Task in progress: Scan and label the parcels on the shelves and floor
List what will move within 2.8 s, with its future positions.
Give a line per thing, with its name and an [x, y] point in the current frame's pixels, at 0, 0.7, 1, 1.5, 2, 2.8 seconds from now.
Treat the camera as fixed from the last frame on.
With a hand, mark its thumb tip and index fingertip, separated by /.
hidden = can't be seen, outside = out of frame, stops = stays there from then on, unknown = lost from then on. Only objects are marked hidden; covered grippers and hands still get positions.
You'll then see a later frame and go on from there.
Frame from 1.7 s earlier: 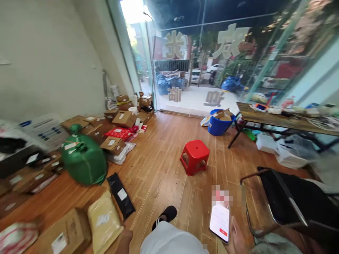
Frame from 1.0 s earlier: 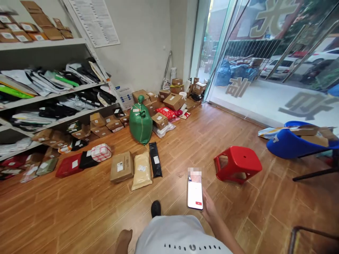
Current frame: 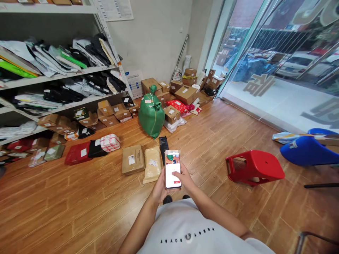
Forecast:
smartphone: [173, 170] [171, 167] [171, 167] [172, 166] [173, 166] [183, 165]
left hand: [165, 168]/[172, 165] [164, 166]/[168, 162] [164, 166]/[169, 162] [167, 172]/[166, 161] [168, 170]/[167, 160] [181, 178]/[175, 161]
right hand: [173, 173]/[174, 163] [171, 165]/[172, 160] [177, 170]/[173, 158] [178, 171]/[175, 157] [177, 174]/[177, 155] [186, 165]/[183, 159]

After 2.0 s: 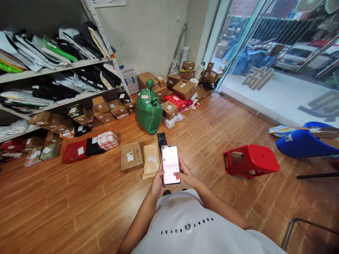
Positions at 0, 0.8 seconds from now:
smartphone: [171, 166] [181, 164]
left hand: [166, 170]/[165, 160] [179, 178]/[173, 160]
right hand: [174, 174]/[174, 154] [184, 164]/[181, 158]

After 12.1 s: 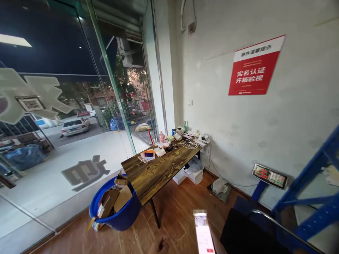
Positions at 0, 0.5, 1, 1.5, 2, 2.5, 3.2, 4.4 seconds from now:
left hand: [170, 240]/[169, 241] [157, 165]/[157, 167] unknown

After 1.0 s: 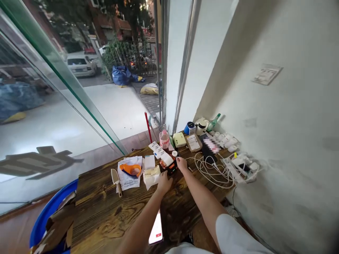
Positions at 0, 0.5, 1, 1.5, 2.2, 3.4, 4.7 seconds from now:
right hand: [175, 159]/[176, 158] [175, 158]/[175, 159] [175, 157]/[176, 158] [173, 162]/[173, 157] [174, 156]/[175, 159] [175, 152]/[173, 151] [175, 153]/[172, 150]

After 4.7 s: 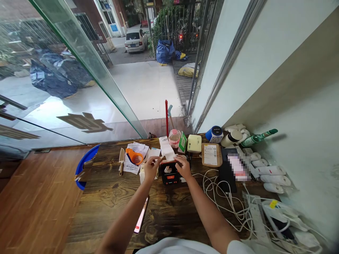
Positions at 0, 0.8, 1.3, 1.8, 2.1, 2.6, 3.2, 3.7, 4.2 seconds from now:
white strip of printed labels: [167, 150] [166, 168] [161, 182] [156, 188] [160, 174] [160, 183] [160, 181] [165, 175] [165, 163]
left hand: [160, 159]/[160, 159] [164, 182]/[162, 174] [160, 188]/[163, 188] [157, 181]/[158, 180] [156, 194]/[156, 195] [151, 198]/[154, 199] [154, 192]/[156, 195] [161, 198]/[159, 198] [134, 189]/[137, 191]
right hand: [176, 164]/[173, 158] [172, 174]/[173, 172] [166, 201]/[171, 194] [162, 235]/[162, 223] [156, 195]/[152, 190] [153, 197]/[153, 197] [155, 193]/[156, 194] [165, 200]/[165, 193] [169, 191]/[171, 189]

